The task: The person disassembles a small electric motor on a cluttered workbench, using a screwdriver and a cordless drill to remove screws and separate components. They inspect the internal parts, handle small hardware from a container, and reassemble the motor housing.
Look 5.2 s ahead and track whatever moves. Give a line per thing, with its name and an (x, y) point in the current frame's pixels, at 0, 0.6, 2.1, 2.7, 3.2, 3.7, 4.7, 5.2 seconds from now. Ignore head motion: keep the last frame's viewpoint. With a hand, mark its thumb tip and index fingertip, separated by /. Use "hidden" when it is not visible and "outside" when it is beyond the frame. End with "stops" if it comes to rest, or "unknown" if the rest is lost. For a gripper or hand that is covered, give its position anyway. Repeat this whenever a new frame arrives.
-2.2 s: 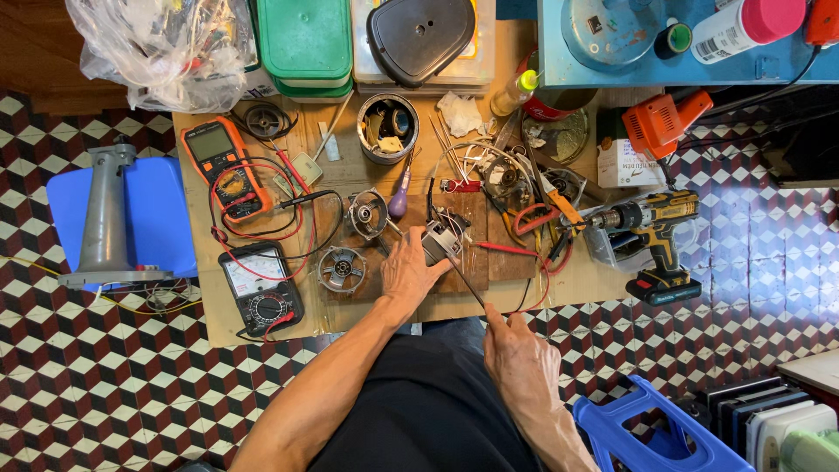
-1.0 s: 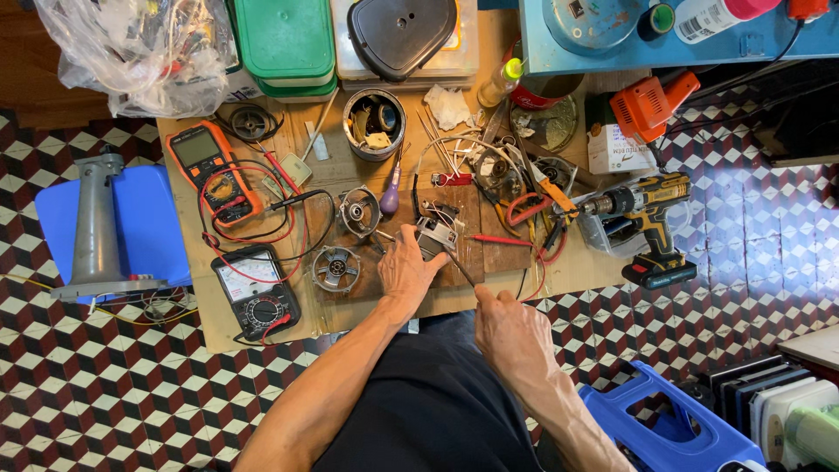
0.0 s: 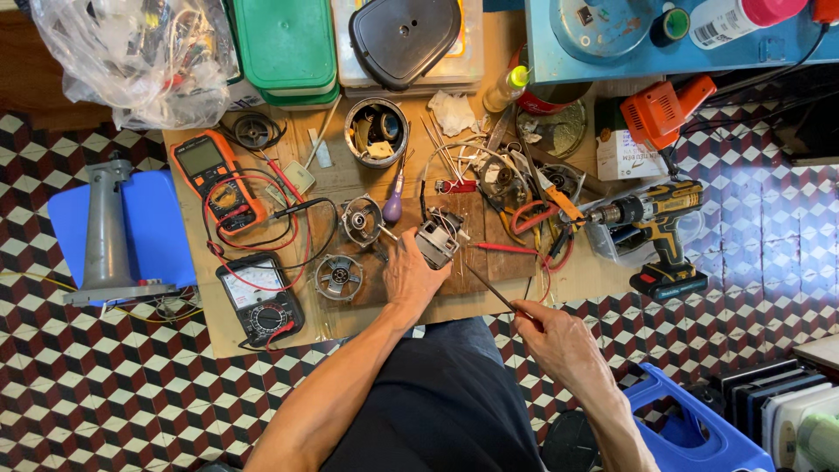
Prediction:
electric motor body with copper windings: (435, 245) (433, 231) (449, 257) (453, 261) (463, 270) (457, 275) (439, 305) (436, 308)
round metal motor end cover with gearbox: (447, 224) (450, 203) (483, 238) (488, 242) (497, 250) (492, 255) stops
long red-handled screwdriver: (509, 304) (533, 289) (580, 281) stops
left hand: (452, 265)/(414, 227) (445, 240)/(422, 214) (473, 286)/(441, 238) (476, 292)/(443, 242) (477, 300)/(452, 244) (477, 305)/(448, 248) (424, 269)/(455, 289) (421, 264)/(452, 293)
right hand: (519, 317)/(514, 308) (540, 313)/(544, 292) (496, 222)/(499, 215) (504, 226)/(501, 218) (504, 232)/(494, 222) (502, 229)/(501, 226) (491, 304)/(490, 211) (491, 298)/(484, 231)

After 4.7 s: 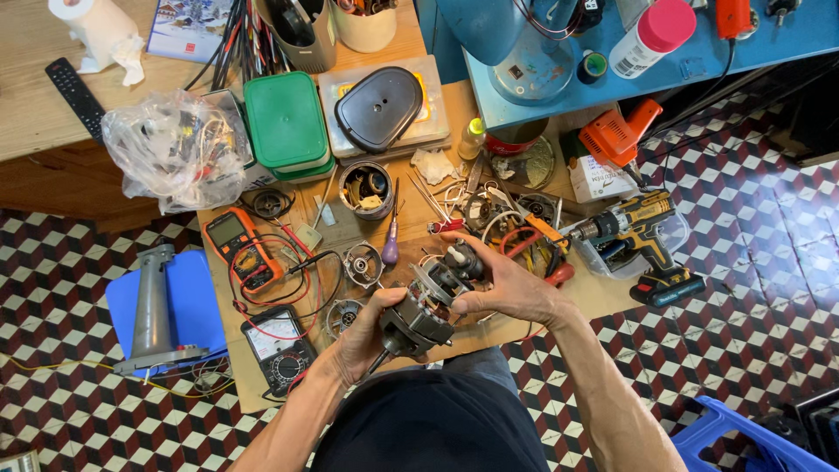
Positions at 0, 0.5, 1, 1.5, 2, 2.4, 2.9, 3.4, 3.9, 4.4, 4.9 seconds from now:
electric motor body with copper windings: (416, 321) (412, 322) (410, 327) (411, 333) (413, 332) (417, 328) (422, 327) (433, 323) (439, 330) (394, 292) (402, 298)
round metal motor end cover with gearbox: (450, 273) (448, 272) (452, 273) (464, 274) (467, 275) (479, 269) (486, 272) (495, 273) (501, 270) (481, 247) (479, 248)
left hand: (395, 288)/(431, 308) (393, 284)/(428, 312) (391, 288)/(432, 316) (390, 294)/(432, 318) (396, 298)/(427, 320) (398, 299)/(426, 322) (401, 302)/(429, 317) (411, 295)/(441, 315) (414, 301)/(441, 321) (372, 259)/(407, 275) (377, 266)/(418, 279)
right hand: (454, 310)/(451, 239) (452, 303)/(447, 255) (456, 299)/(456, 246) (468, 301)/(458, 250) (480, 280)/(474, 247) (493, 276)/(482, 253) (508, 277)/(494, 257) (518, 280)/(503, 267) (530, 273)/(508, 261) (505, 249)/(491, 238) (499, 247)/(494, 237)

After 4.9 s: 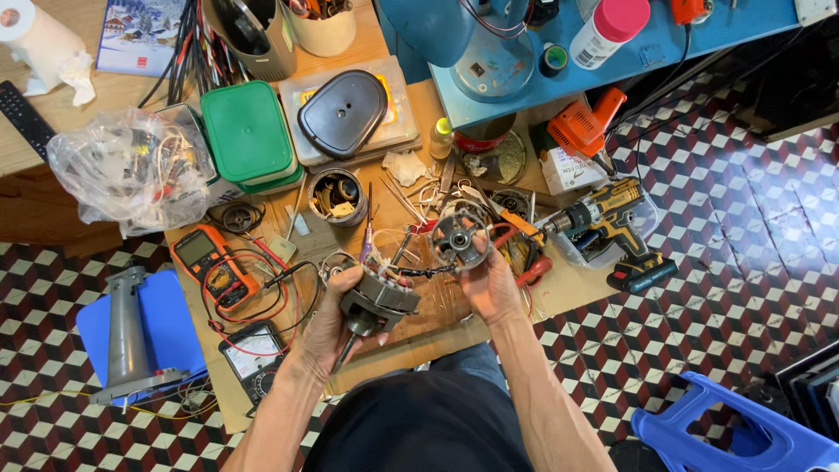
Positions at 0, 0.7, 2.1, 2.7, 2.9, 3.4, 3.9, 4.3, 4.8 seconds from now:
electric motor body with copper windings: (380, 296) (331, 326) (72, 374) (144, 346) (160, 331) (166, 330) (186, 330) (183, 324) (190, 323)
round metal motor end cover with gearbox: (460, 240) (483, 207) (402, 275) (408, 302) (429, 283) (428, 285) (385, 308) (434, 279) (416, 281)
left hand: (350, 266)/(396, 276) (266, 285)/(356, 291) (62, 354)/(166, 320) (51, 351)/(205, 303) (58, 338)/(219, 289) (60, 326)/(219, 279) (83, 322)/(229, 284) (83, 310)/(233, 280) (90, 309)/(239, 282)
right hand: (480, 237)/(474, 227) (500, 205)/(503, 199) (416, 296)/(416, 263) (422, 325)/(419, 302) (443, 296)/(455, 268) (459, 287)/(451, 280) (396, 329)/(385, 293) (463, 279)/(464, 268) (439, 278)/(434, 278)

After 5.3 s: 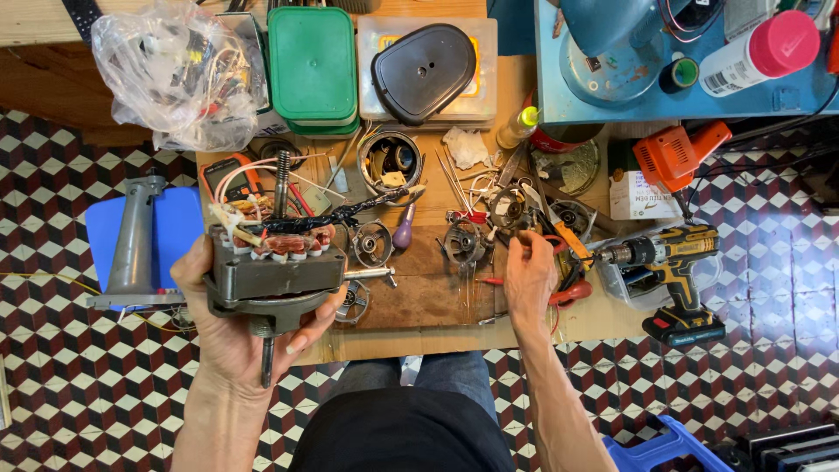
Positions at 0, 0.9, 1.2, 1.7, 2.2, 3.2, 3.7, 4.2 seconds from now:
electric motor body with copper windings: (277, 274) (330, 269) (346, 273) (345, 270) (335, 273) (337, 277) (333, 270) (355, 299)
round metal motor end cover with gearbox: (465, 244) (465, 244) (488, 251) stops
left hand: (189, 235)/(321, 244) (274, 236)/(355, 252) (299, 237)/(367, 245) (301, 232)/(359, 233) (294, 237)/(340, 236) (298, 248)/(335, 246) (290, 245)/(331, 234) (306, 291)/(364, 264)
right hand: (510, 241)/(518, 234) (503, 249)/(500, 237) (498, 254)/(504, 239) (495, 253)/(499, 248) (494, 254)/(499, 245) (497, 251)/(503, 245) (570, 323)/(564, 320) (625, 291)/(620, 285)

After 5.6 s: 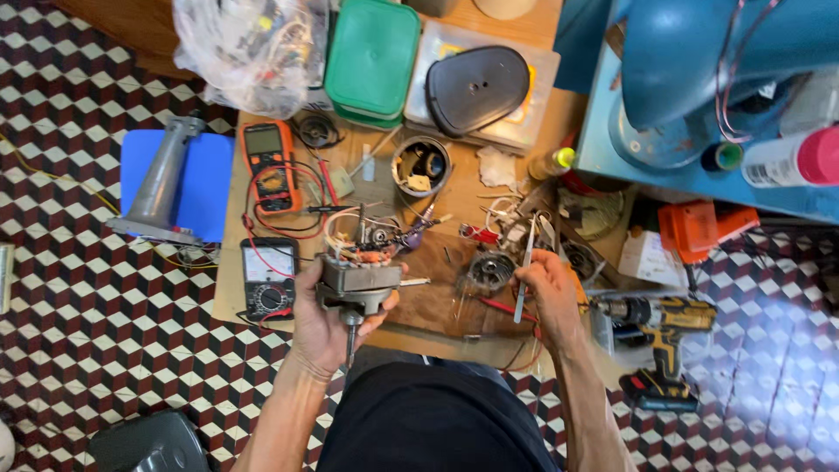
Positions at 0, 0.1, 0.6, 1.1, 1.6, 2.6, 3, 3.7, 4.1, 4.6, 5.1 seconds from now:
electric motor body with copper windings: (361, 278) (365, 276) (375, 294) (378, 300) (378, 298) (409, 319) (425, 329) (430, 329) (433, 328) (442, 321) (426, 309)
metal tweezers: (524, 271) (531, 279) (507, 287) (504, 288) (503, 289) (492, 310) (477, 306) (484, 311) (489, 313) (484, 318) (516, 323)
left hand: (310, 259)/(384, 254) (313, 256)/(388, 255) (330, 267)/(394, 272) (337, 278)/(391, 281) (339, 278)/(389, 279) (388, 307)/(408, 280) (409, 330)/(429, 278) (417, 338)/(435, 281) (424, 343)/(438, 277) (431, 348)/(439, 275) (416, 330)/(421, 267)
right hand: (522, 274)/(521, 261) (524, 303)/(524, 290) (511, 300)/(513, 293) (507, 297)/(509, 302) (508, 296)/(508, 301) (513, 335)/(499, 321) (494, 326)/(472, 321) (500, 328)/(478, 324) (505, 330)/(480, 328) (503, 339)/(477, 341) (534, 334)/(506, 331)

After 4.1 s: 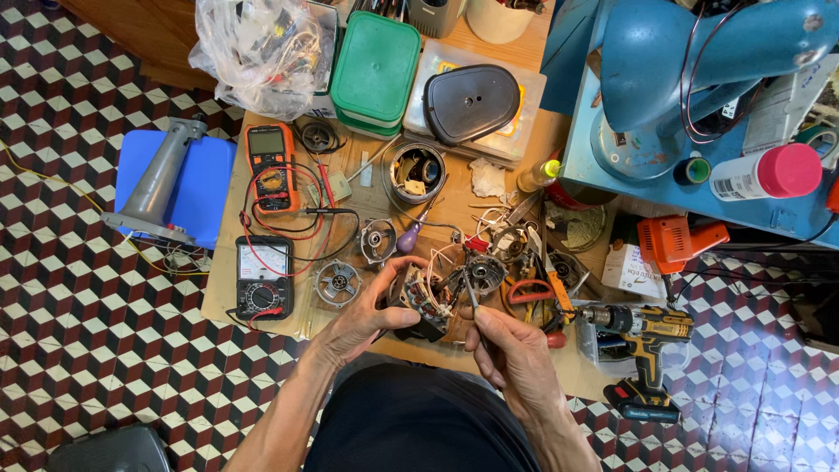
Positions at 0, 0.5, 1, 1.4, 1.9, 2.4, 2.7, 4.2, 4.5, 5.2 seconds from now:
electric motor body with copper windings: (421, 308) (429, 300) (414, 294) (410, 295) (398, 296) (401, 295) (423, 324) (435, 286) (432, 294) (408, 293)
metal tweezers: (473, 300) (468, 305) (499, 315) (526, 288) (457, 328) hidden hidden hidden hidden hidden
left hand: (412, 318)/(426, 263) (419, 322)/(427, 260) (404, 311)/(409, 258) (392, 288)/(403, 254) (369, 241)/(410, 257) (393, 237)/(428, 275) (428, 251)/(454, 293) (401, 283)/(422, 264) (409, 279)/(424, 270) (370, 271)/(411, 272)
right hand: (488, 314)/(464, 314) (486, 323)/(461, 326) (515, 323)/(489, 323) (538, 303)/(519, 302) (457, 337)/(457, 334) (460, 358)/(494, 285) (423, 373)/(446, 264) (441, 302)/(446, 259) (435, 307)/(448, 261) (419, 315)/(454, 258)

